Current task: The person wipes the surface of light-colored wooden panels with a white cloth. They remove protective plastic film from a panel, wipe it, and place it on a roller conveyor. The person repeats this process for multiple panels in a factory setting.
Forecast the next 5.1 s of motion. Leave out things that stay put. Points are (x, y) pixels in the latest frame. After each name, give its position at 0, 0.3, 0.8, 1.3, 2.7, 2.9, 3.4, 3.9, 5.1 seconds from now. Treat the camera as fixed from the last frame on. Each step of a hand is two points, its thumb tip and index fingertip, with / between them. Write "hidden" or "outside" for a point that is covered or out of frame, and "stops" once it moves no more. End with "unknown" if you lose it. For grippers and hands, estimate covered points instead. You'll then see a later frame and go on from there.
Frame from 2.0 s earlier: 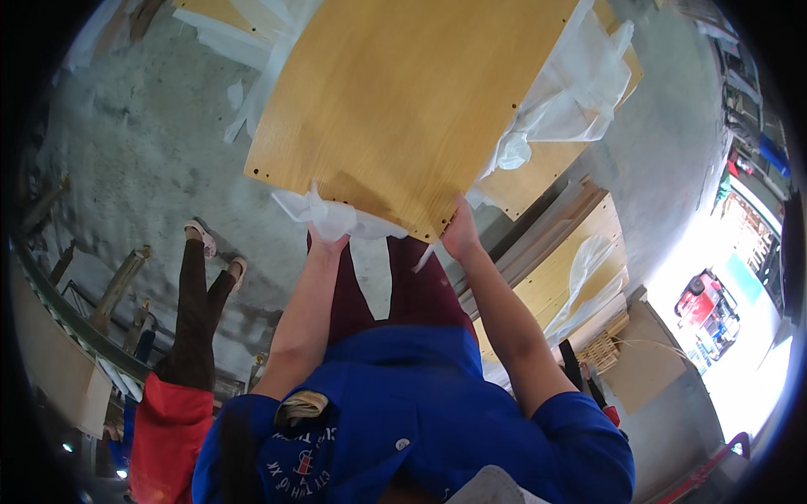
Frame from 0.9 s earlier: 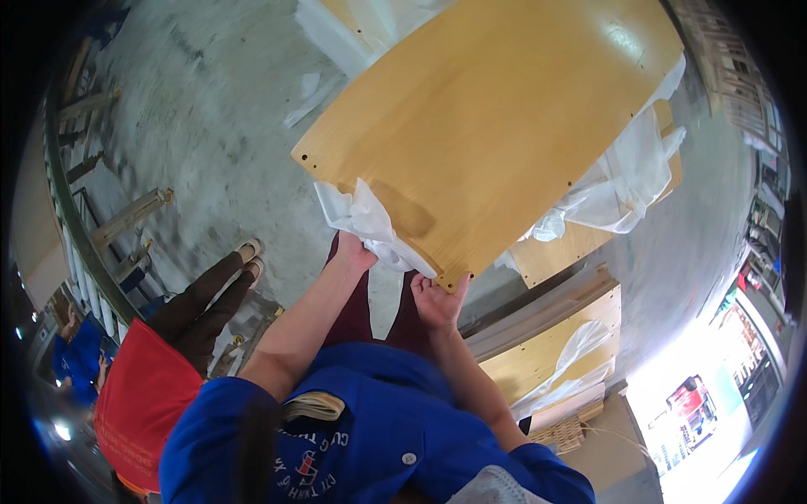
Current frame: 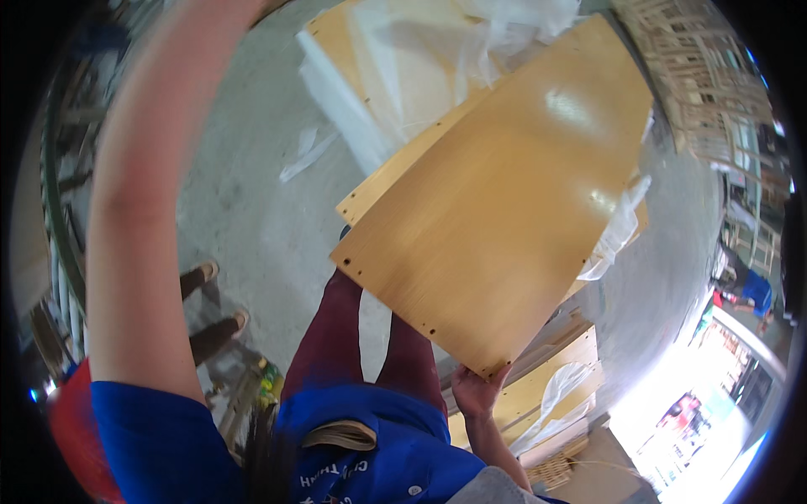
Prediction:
light wooden panel with drilled holes: (517, 189) (520, 166) (500, 139) (494, 172) (475, 203) (469, 195) (469, 198) (460, 203) (500, 186)
white protective plastic film: (485, 31) (414, 55) (401, 37) (390, 58) outside outside (160, 129) (300, 171) (423, 380)
left hand: outside (344, 115)/(345, 103) (357, 37)/(363, 22) (305, 106)/(296, 84) outside (238, 21)/(242, 9) (237, 238)/(230, 223) (313, 250)/(317, 230) (445, 405)/(472, 368)
right hand: (512, 364)/(491, 351) (486, 339)/(465, 325) (443, 308)/(424, 294) (429, 341)/(413, 330) (386, 379)/(378, 366) (385, 375)/(374, 364) (383, 377)/(378, 358) (402, 372)/(401, 377) (382, 354)/(389, 327)

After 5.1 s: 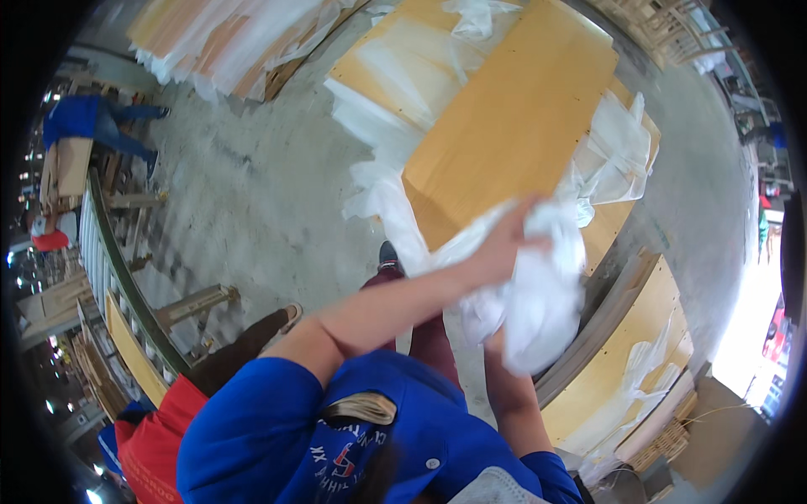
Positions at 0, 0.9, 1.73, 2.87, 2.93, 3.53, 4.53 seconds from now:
light wooden panel with drilled holes: (514, 126) (505, 133) (517, 148) (522, 114) stops
white protective plastic film: (517, 277) (415, 243) (439, 229) (467, 403) (489, 426) (565, 442) (535, 485)
left hand: (541, 262)/(546, 221) (327, 239)/(328, 238) (375, 228)/(396, 243) (441, 373)/(467, 367) (467, 402)/(494, 397) (551, 441)/(568, 436) (552, 469)/(556, 466)
right hand: (475, 283)/(474, 262) (452, 202)/(467, 182) (473, 195)/(484, 190) (500, 423)/(511, 401) (536, 444)/(551, 423) (559, 467)/(570, 446) (525, 497)/(526, 497)

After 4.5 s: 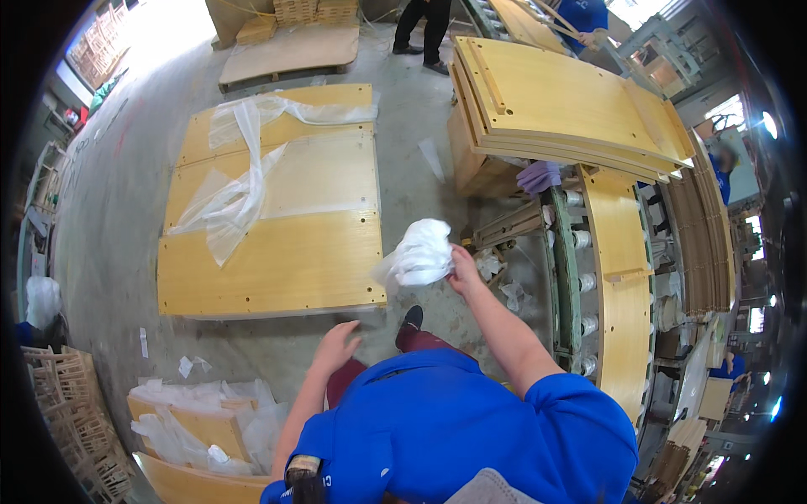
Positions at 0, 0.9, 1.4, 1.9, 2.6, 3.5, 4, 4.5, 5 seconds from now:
light wooden panel with drilled holes: (202, 485) (202, 485) (202, 485) (202, 485) (202, 485) (202, 485) (243, 496) (248, 503) (268, 492)
white glue squeeze bottle: (218, 454) (218, 454) (218, 454) (218, 454) (218, 454) (218, 454) (218, 454) (213, 469) outside
left hand: (361, 339)/(357, 322) (367, 335)/(366, 340) (394, 368)/(388, 367) (460, 475)/(458, 471) outside outside/(347, 500) outside/(343, 498) outside outside
right hand: (448, 249)/(447, 242) (494, 171)/(493, 172) (441, 269)/(436, 266) (388, 321)/(384, 320) (297, 423)/(301, 419) (236, 439)/(233, 434) (222, 439)/(220, 433) (203, 461)/(206, 460) (233, 500)/outside

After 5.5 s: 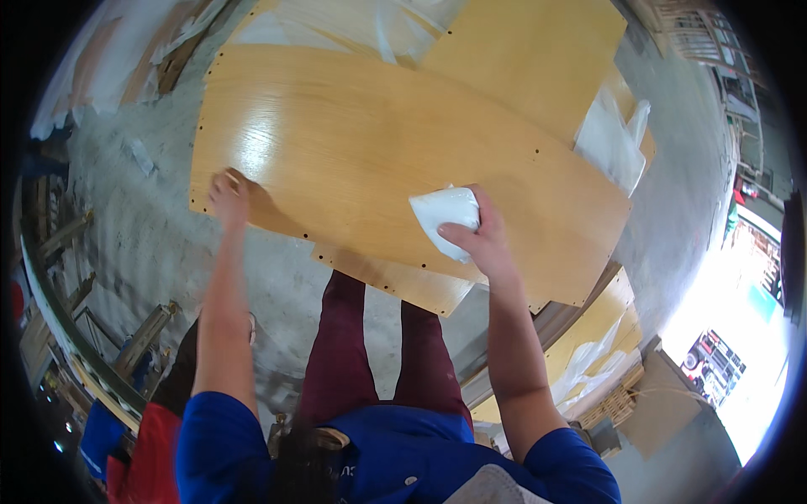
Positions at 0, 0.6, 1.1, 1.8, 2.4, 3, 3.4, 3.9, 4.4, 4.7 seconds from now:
light wooden panel with drilled holes: (397, 164) (352, 146) stops
white glue squeeze bottle: (448, 218) (382, 188) (248, 56) (245, 42) (243, 50) (223, 114) (221, 117) (213, 150) (214, 188) (212, 189)
left hand: (241, 178)/(221, 166) (320, 296)/(321, 294) (259, 324)/(263, 322) (266, 323)/(271, 321) (268, 320)/(272, 318) (273, 317)/(276, 315) (275, 321)/(278, 318) (279, 321)/(281, 318) stops
right hand: (444, 229)/(452, 181) (403, 172)/(380, 149) (240, 53)/(261, 40) (242, 46)/(259, 23) (242, 52)/(257, 31) (223, 116)/(234, 97) (222, 118)/(230, 101) (214, 151)/(221, 134) (215, 191)/(219, 174) (214, 192)/(217, 175)

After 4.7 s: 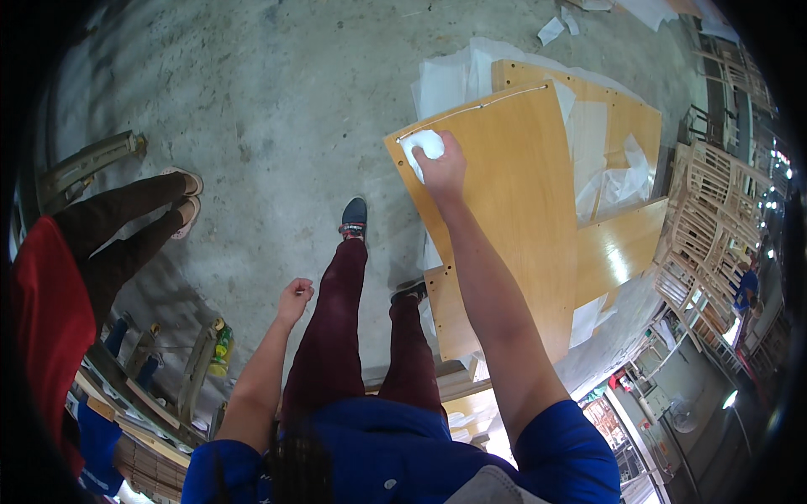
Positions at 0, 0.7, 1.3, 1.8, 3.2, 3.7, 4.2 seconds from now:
white glue squeeze bottle: (422, 149) (424, 170) (443, 209) (462, 269) (473, 328) (478, 340) (482, 352)
left hand: (313, 288)/(312, 283) (316, 291)/(315, 286) (318, 290)/(317, 284) (330, 290)/(327, 284) (352, 307)/(350, 299) (390, 312)/(390, 305) (507, 302)/(522, 284)
right hand: (414, 148)/(430, 137) (418, 170)/(434, 156) (436, 211)/(450, 199) (457, 268)/(469, 261) (471, 326)/(481, 325) (477, 340)/(485, 338) (480, 350)/(486, 350)

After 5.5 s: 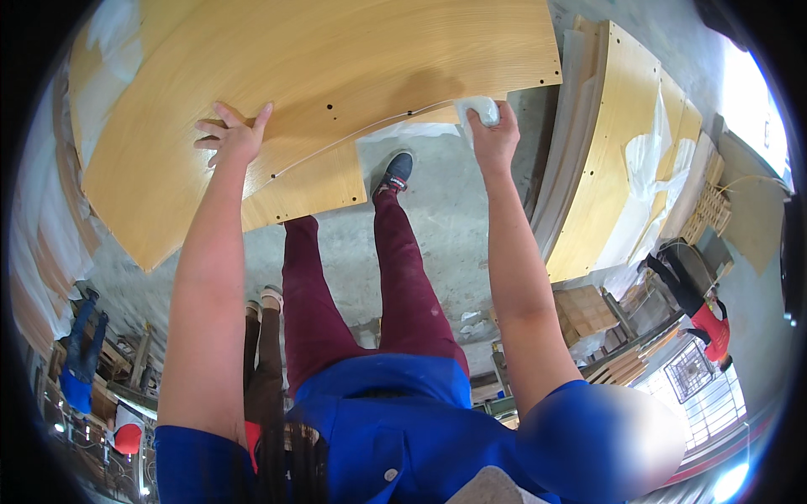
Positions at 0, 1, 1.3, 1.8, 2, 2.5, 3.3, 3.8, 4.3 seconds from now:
white glue squeeze bottle: (477, 113) (559, 101) (570, 96) (570, 6) outside outside outside (561, 3) (574, 55)
left hand: (270, 106)/(215, 105) (262, 111)/(207, 108) (261, 112)/(205, 108) (266, 116)/(211, 110) stops
right hand: (470, 111)/(484, 106) (556, 95)/(567, 99) (568, 91)/(580, 94) outside outside outside outside outside (569, 50)/(580, 49)

